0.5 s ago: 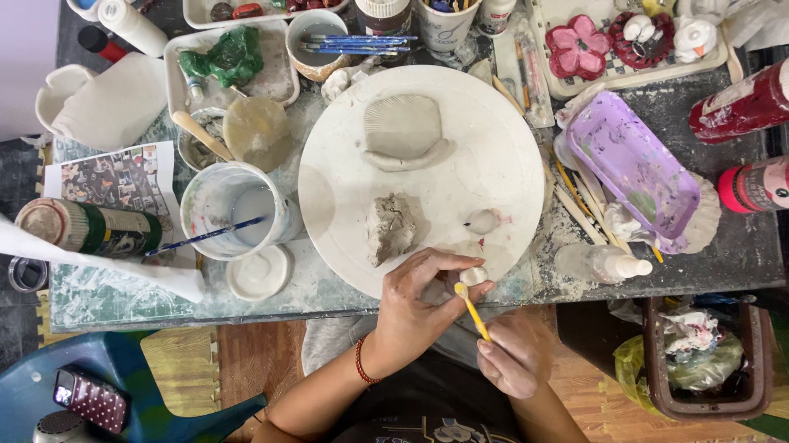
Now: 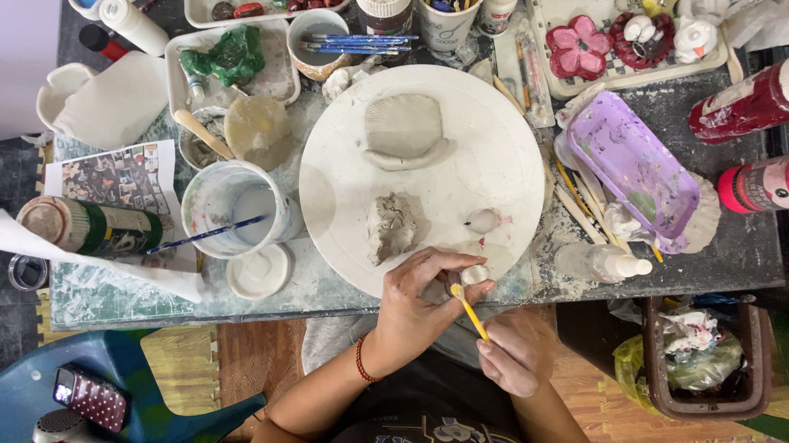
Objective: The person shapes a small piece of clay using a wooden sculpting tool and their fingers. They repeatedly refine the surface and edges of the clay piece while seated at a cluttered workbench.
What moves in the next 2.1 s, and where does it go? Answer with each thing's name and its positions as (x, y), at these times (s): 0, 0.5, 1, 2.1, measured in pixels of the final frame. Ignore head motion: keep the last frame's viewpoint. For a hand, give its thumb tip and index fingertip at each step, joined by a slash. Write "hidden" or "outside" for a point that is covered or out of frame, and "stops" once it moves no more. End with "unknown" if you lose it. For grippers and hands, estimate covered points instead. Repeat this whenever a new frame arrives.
yellow-handled sculpting tool: (472, 315) (482, 315) (481, 312) (518, 320)
right hand: (482, 339)/(490, 341) (486, 334)/(486, 333) (490, 344)/(495, 336) (523, 347)/(531, 335)

